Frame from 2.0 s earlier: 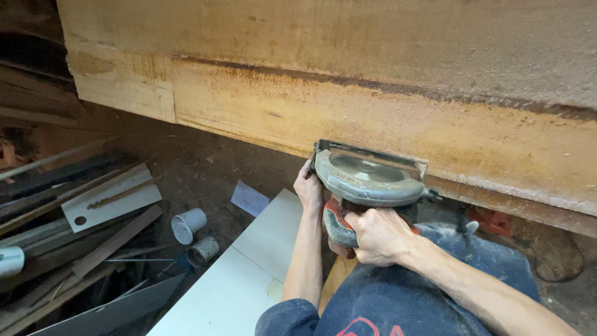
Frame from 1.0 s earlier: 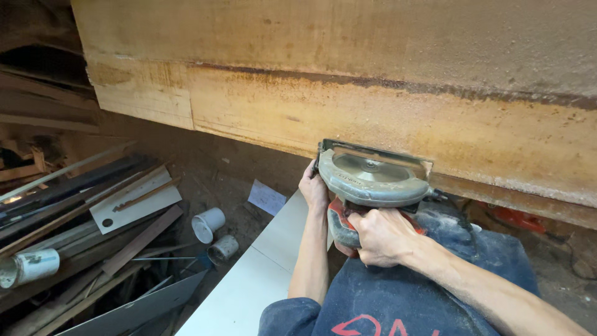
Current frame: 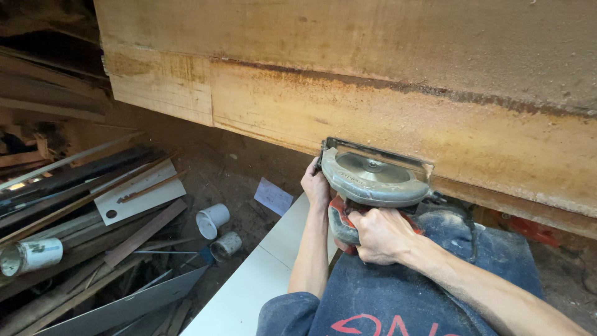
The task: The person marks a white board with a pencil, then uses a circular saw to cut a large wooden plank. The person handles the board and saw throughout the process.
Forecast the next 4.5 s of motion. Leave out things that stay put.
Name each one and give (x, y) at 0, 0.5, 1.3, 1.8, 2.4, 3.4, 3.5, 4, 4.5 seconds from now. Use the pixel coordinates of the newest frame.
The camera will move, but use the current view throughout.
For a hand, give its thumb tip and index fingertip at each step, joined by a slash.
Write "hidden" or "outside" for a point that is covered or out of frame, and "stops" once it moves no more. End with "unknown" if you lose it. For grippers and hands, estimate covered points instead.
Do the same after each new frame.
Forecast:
grey and red circular saw: (373, 190) (362, 186) (341, 178) (337, 177) (327, 173) (305, 166) (303, 165) (294, 163) (284, 159)
left hand: (325, 167)/(323, 154) (316, 164)/(314, 151) (301, 160)/(299, 147) (298, 160)/(296, 146) (290, 159)/(287, 144) (275, 153)/(272, 138) (273, 152)/(270, 137) (265, 150)/(263, 136) (257, 148)/(256, 134)
right hand: (354, 243)/(356, 222) (347, 237)/(343, 217) (324, 226)/(322, 210) (324, 226)/(319, 208) (313, 220)/(307, 204) (289, 210)/(286, 195) (287, 209)/(284, 195) (274, 205)/(273, 190) (263, 201)/(261, 186)

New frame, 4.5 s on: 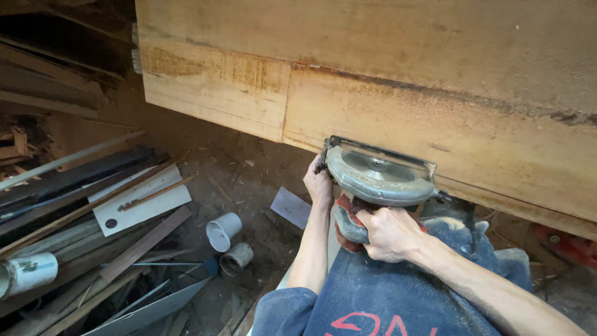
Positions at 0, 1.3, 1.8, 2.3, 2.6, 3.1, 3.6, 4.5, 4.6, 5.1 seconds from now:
grey and red circular saw: (377, 188) (354, 181) (342, 178) (335, 174) (334, 173) (332, 173) (330, 173) (315, 168) (313, 166) (302, 164)
left hand: (328, 169)/(326, 153) (309, 162)/(307, 147) (300, 159)/(298, 146) (294, 157)/(291, 145) (293, 157)/(287, 146) (292, 158)/(285, 145) (291, 159)/(286, 144) (279, 154)/(277, 140) (277, 153)/(275, 140) (268, 151)/(267, 137)
right hand: (370, 242)/(363, 222) (346, 232)/(338, 212) (331, 226)/(326, 208) (323, 221)/(316, 202) (322, 221)/(316, 204) (320, 220)/(314, 203) (317, 219)/(310, 201) (299, 212)/(294, 196) (297, 210)/(290, 194) (287, 208)/(283, 193)

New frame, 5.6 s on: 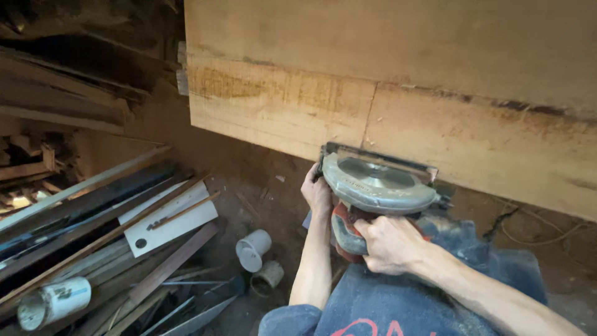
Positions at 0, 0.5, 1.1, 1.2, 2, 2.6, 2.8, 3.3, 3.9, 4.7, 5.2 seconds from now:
grey and red circular saw: (376, 195) (374, 195) (368, 192) (367, 192) (354, 188) (340, 184) (337, 182) (330, 182) (328, 180) (318, 175) (305, 171)
left hand: (325, 173)/(323, 159) (323, 174)/(321, 160) (318, 173)/(317, 159) (317, 172)/(315, 159) (308, 169)/(306, 155) (296, 164)/(295, 152) (294, 164)/(291, 151) (290, 164)/(288, 150) (288, 163)/(287, 150) (280, 161)/(279, 148) (271, 157)/(270, 145)
right hand: (370, 251)/(364, 233) (373, 252)/(360, 228) (362, 248)/(354, 229) (360, 247)/(353, 228) (346, 241)/(338, 223) (330, 236)/(324, 217) (326, 233)/(318, 215) (318, 230)/(312, 214) (315, 228)/(308, 211) (303, 224)/(297, 207) (286, 218)/(286, 203)

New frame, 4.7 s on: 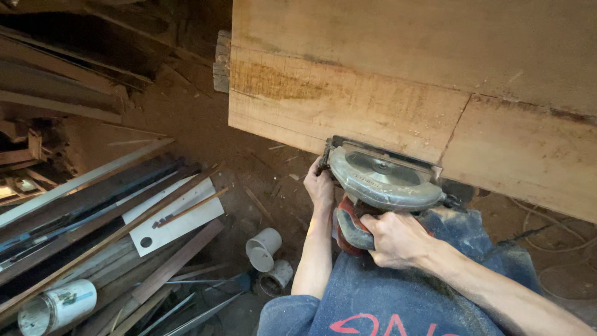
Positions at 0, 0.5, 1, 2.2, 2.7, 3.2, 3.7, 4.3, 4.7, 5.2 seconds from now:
grey and red circular saw: (382, 190) (369, 185) (357, 180) (328, 173) (320, 171) (311, 167) (303, 164) (296, 161) (291, 160) (284, 157)
left hand: (328, 170)/(327, 155) (319, 165)/(317, 152) (309, 161)/(308, 149) (287, 157)/(286, 143) (280, 153)/(280, 142) (273, 149)/(273, 139) (267, 148)/(267, 136) (262, 147)/(261, 136) (259, 144)/(260, 134) (253, 140)/(252, 131)
right hand: (380, 248)/(369, 227) (361, 241)/(357, 223) (345, 234)/(342, 217) (314, 221)/(306, 201) (304, 216)/(296, 197) (292, 211)/(287, 194) (284, 206)/(278, 189) (273, 203)/(270, 187) (269, 201)/(266, 186) (259, 197)/(258, 183)

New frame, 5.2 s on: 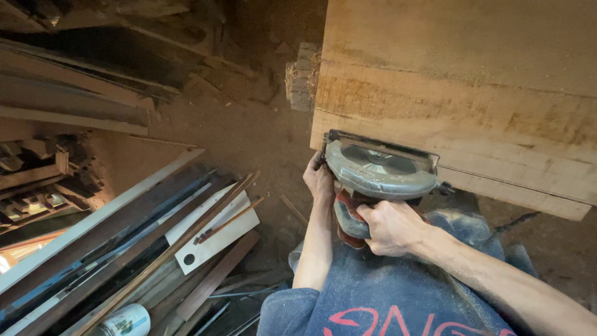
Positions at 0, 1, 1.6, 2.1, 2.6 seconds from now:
grey and red circular saw: (378, 182) (358, 177) (343, 176) (324, 171) (305, 164)
left hand: (326, 160)/(324, 150) (309, 160)/(299, 150) (301, 155)/(291, 150) (289, 150)/(281, 148) (273, 146)/(266, 145)
right hand: (371, 236)/(364, 218) (348, 229)/(342, 210) (330, 222)/(327, 205) (318, 216)/(311, 201) (291, 217)/(294, 200)

